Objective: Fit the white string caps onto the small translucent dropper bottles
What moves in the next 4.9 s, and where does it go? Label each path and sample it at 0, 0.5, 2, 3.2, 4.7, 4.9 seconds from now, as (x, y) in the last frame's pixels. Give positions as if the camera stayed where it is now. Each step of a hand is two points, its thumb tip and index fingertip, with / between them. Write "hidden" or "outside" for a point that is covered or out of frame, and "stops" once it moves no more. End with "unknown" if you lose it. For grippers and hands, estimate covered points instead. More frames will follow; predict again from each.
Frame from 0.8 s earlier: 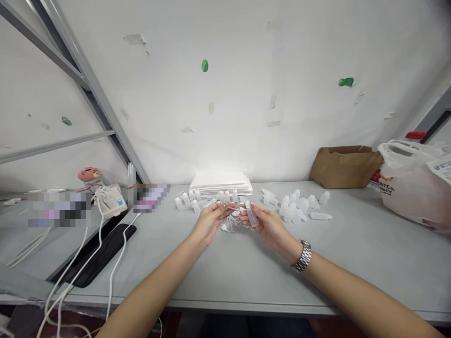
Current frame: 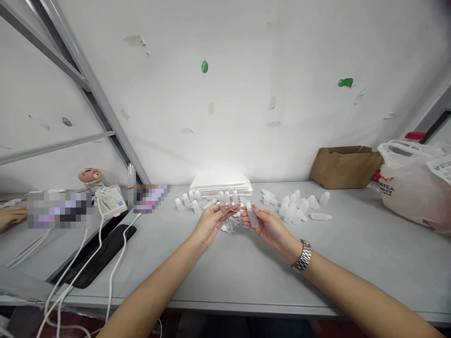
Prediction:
small translucent dropper bottle: (252, 217) (253, 218) (245, 223) (244, 220) stops
white string cap: (241, 208) (241, 209) (235, 214) stops
right hand: (251, 206)/(246, 212) (251, 205)/(247, 212) (241, 217)/(239, 225) (240, 217)/(242, 228) (241, 215)/(240, 222) (241, 215)/(240, 222)

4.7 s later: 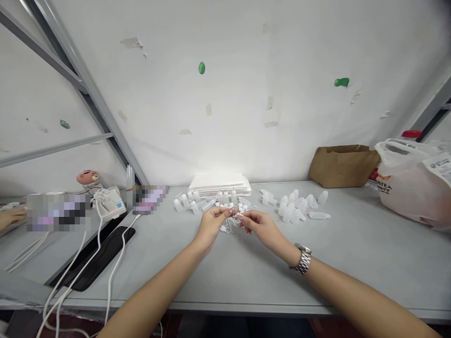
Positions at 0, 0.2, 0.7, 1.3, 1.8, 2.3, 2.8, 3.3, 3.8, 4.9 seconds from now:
small translucent dropper bottle: (242, 218) (241, 218) (241, 218) (241, 218) (248, 203) (247, 194) stops
white string cap: (234, 213) (234, 213) (234, 213) (234, 214) (245, 202) (247, 188) stops
small translucent dropper bottle: (265, 199) (265, 199) (265, 199) (265, 199) (265, 199) (265, 199) (265, 199) (265, 199) (266, 198) (239, 234)
white string cap: hidden hidden hidden hidden hidden hidden hidden hidden (217, 213) (211, 223)
left hand: (233, 209)/(236, 211) (234, 210)/(236, 212) (233, 209)/(236, 211) (235, 210)/(236, 212) (205, 190)/(208, 191) (209, 201)/(208, 200) (195, 201)/(192, 209) (201, 200)/(195, 211) (213, 219)/(218, 220) (210, 232)/(209, 232)
right hand: (239, 215)/(239, 222) (239, 215)/(238, 223) (240, 215)/(239, 223) (239, 216)/(238, 221) (246, 203)/(244, 203) (246, 189)/(248, 192) (253, 185)/(257, 184) (266, 192)/(264, 190) (266, 198)/(271, 198) (237, 241)/(238, 239)

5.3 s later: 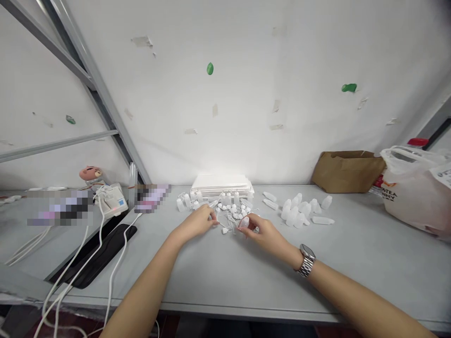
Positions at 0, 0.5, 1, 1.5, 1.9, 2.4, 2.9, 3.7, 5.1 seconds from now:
white string cap: (216, 220) (218, 208) (232, 216) (239, 215) (239, 210) (240, 213) (238, 215) (240, 214) (227, 201)
left hand: (218, 220)/(215, 223) (224, 209)/(221, 213) (236, 213)/(234, 217) (242, 217)/(236, 210) (239, 211)/(238, 202) (242, 216)/(241, 206) (240, 213)/(239, 207) (241, 217)/(244, 209) (226, 206)/(229, 202)
right hand: (240, 227)/(246, 232) (239, 228)/(245, 233) (237, 230)/(245, 235) (238, 227)/(241, 230) (239, 226)/(239, 222) (242, 222)/(238, 224) (241, 225)/(238, 227) (243, 223)/(240, 227) (245, 218)/(241, 223)

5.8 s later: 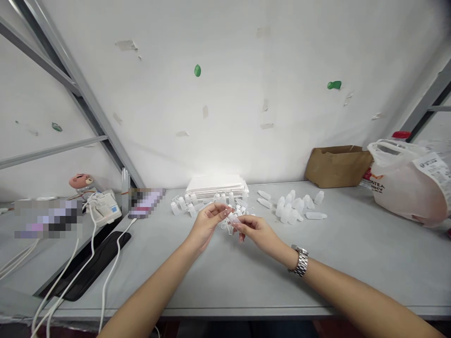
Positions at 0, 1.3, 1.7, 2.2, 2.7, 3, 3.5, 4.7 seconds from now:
small translucent dropper bottle: (235, 220) (238, 220) (239, 218) (239, 219) (237, 217) (236, 217) (238, 216) (244, 203)
white string cap: (229, 210) (230, 212) (232, 213) (232, 214) (231, 213) (229, 212) (229, 211) (239, 194)
left hand: (229, 211)/(228, 210) (230, 210)/(230, 208) (230, 211)/(230, 208) (230, 211)/(229, 209) (229, 210)/(228, 208) (229, 210)/(229, 209) (227, 209)/(227, 206) (220, 201)/(226, 202)
right hand: (233, 224)/(234, 231) (242, 214)/(238, 225) (239, 218)/(238, 222) (238, 217)/(240, 227) (237, 216)/(236, 222) (239, 216)/(239, 227) (236, 220)/(240, 218) (249, 203)/(244, 213)

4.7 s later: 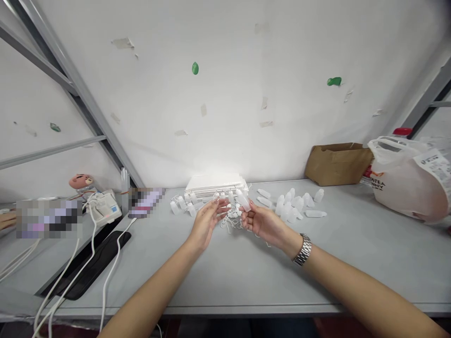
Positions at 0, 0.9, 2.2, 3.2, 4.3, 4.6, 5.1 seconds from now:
small translucent dropper bottle: (244, 202) (239, 214) (235, 216) (234, 218) stops
white string cap: (238, 192) (228, 208) (227, 210) (226, 212) stops
left hand: (219, 200)/(225, 200) (220, 204)/(221, 198) (219, 206)/(220, 204) stops
right hand: (248, 202)/(243, 211) (242, 208)/(249, 226) (240, 213)/(245, 227) (239, 216)/(244, 230) (237, 222)/(244, 229) stops

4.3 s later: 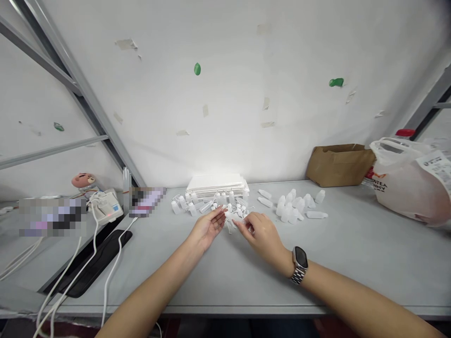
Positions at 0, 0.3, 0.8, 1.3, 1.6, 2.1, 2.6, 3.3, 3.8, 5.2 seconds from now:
small translucent dropper bottle: (235, 220) (235, 221) (235, 220) (236, 213) (236, 214) (237, 214) (235, 214) (256, 190) (251, 195) hidden
white string cap: (228, 214) (227, 215) (228, 215) (229, 208) (229, 208) (228, 208) (226, 208) (261, 185) (252, 191) hidden
left hand: (221, 209)/(222, 206) (222, 209)/(222, 207) (223, 208)/(224, 208) (214, 199)/(219, 203) (214, 198)/(217, 204) (216, 200)/(215, 205) (219, 202)/(216, 207) (206, 194)/(206, 200) (201, 193)/(200, 196) (230, 219)/(229, 217)
right hand: (237, 222)/(245, 229) (237, 225)/(243, 230) (237, 225)/(243, 230) (240, 217)/(244, 223) (241, 217)/(243, 223) (240, 218)/(243, 221) (240, 220)/(242, 224) (250, 196)/(252, 196) (252, 199)/(254, 200) (241, 206)/(239, 202)

